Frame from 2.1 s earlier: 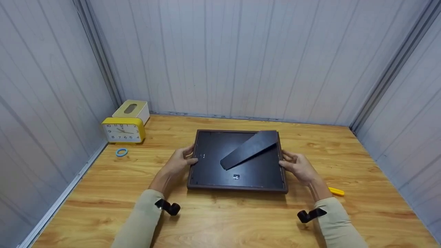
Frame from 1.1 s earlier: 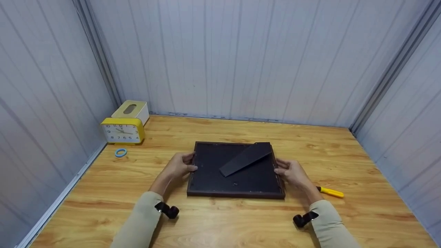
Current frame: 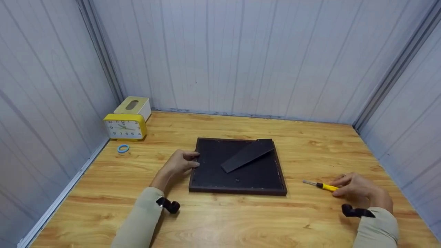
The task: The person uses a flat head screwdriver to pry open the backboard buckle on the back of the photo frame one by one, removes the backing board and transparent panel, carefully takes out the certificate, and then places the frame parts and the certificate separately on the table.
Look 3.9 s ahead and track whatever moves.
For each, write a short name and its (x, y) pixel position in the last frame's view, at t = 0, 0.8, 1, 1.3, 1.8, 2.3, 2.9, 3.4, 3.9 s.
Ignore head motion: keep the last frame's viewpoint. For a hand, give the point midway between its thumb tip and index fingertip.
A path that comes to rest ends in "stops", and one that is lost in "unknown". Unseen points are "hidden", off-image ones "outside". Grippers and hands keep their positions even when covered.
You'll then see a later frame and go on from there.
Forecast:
dark photo frame: (236, 165) (237, 166) (237, 166) (236, 164) (235, 161) (235, 161) (236, 156) (239, 163) (241, 163)
yellow flat head screwdriver: (325, 186) (290, 162) (271, 165) (238, 171) (219, 175) (214, 177) (212, 175) (193, 165) (195, 165)
left hand: (197, 158) (197, 155) (196, 154) (197, 158) (195, 167) stops
right hand: (330, 189) (294, 161) (275, 164) (243, 169) (221, 173) (217, 176) (213, 174) (190, 164) (193, 165)

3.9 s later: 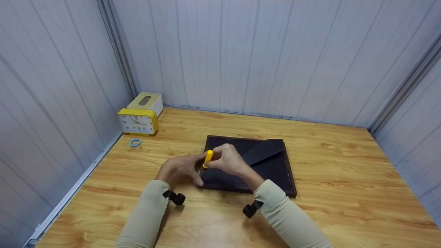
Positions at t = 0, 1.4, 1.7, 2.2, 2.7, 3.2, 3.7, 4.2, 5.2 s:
dark photo frame: (251, 163) (254, 162) (255, 163) (253, 162) (254, 163) (254, 159) (256, 159) (248, 151) (249, 166)
yellow flat head screwdriver: (207, 162) (220, 168) (218, 168) (207, 159) (201, 158) (215, 164) (218, 165) (226, 170) (298, 159)
left hand: (206, 166) (211, 168) (211, 168) (209, 170) (206, 180) (211, 168) (210, 169) (209, 166) (207, 162)
right hand: (203, 162) (218, 169) (215, 169) (203, 164) (200, 162) (214, 165) (217, 166) (228, 171) (289, 170)

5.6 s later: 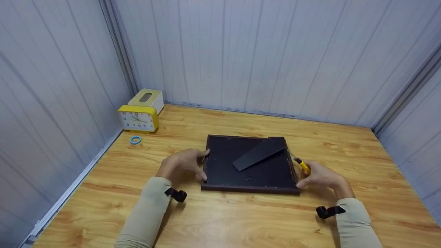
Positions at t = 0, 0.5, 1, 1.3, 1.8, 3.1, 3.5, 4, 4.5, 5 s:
dark photo frame: (249, 163) (246, 163) (249, 164) (247, 166) (247, 168) (262, 169) (268, 170) stops
yellow flat head screwdriver: (302, 165) (298, 166) (303, 164) (305, 159) (292, 160) (293, 167) (298, 167) (300, 167) (301, 167) (301, 161)
left hand: (207, 164) (202, 148) (199, 151) (200, 151) (205, 161) (228, 171) (234, 174) (236, 176) stops
right hand: (294, 176) (288, 174) (297, 176) (295, 169) (287, 168) (289, 172) (296, 172) (296, 173) (298, 172) (298, 164)

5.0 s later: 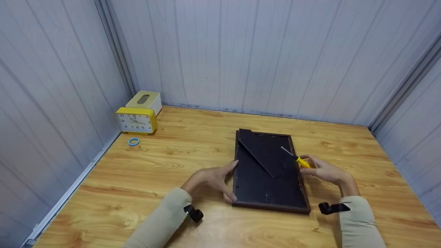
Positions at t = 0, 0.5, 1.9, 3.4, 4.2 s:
dark photo frame: (269, 169) hidden (266, 165) (270, 157) (258, 161)
yellow flat head screwdriver: (299, 160) (281, 171) (260, 181) (237, 168) (252, 176)
right hand: (296, 163) (282, 171) (259, 181) (232, 172) (250, 177)

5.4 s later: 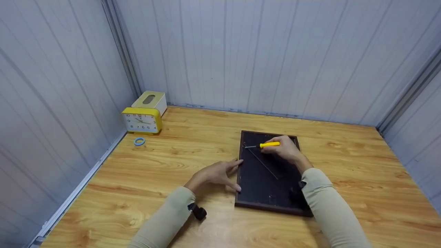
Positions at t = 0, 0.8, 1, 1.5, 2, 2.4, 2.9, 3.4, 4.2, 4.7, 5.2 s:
yellow flat head screwdriver: (263, 145) (264, 145) (264, 145) (262, 144) (256, 137) (252, 133) (245, 129) (247, 129) (284, 151) (304, 170) (304, 167)
left hand: (240, 173) (245, 162) (245, 163) (246, 163) (245, 163) (246, 164) (245, 164) (246, 164) (245, 163) (244, 162) (244, 170)
right hand: (261, 146) (263, 146) (262, 146) (259, 145) (251, 138) (248, 136) (241, 135) (242, 135) (280, 153) (295, 172) (295, 169)

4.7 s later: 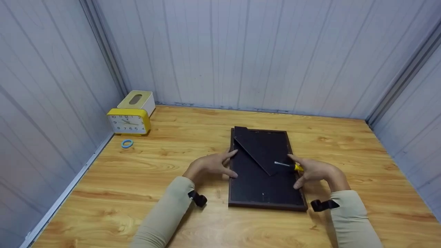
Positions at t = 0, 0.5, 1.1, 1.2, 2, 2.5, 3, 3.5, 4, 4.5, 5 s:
yellow flat head screwdriver: (296, 167) (295, 163) (314, 166) (314, 169) (309, 162) (310, 164) (310, 164) (298, 146) (253, 137) (243, 139) (243, 139)
left hand: (235, 161) (235, 169) (227, 145) (222, 139) (216, 153) (221, 158) (223, 161) stops
right hand: (287, 169) (287, 165) (300, 169) (304, 174) (300, 162) (303, 166) (304, 165) (295, 147) (252, 138) (242, 139) (242, 139)

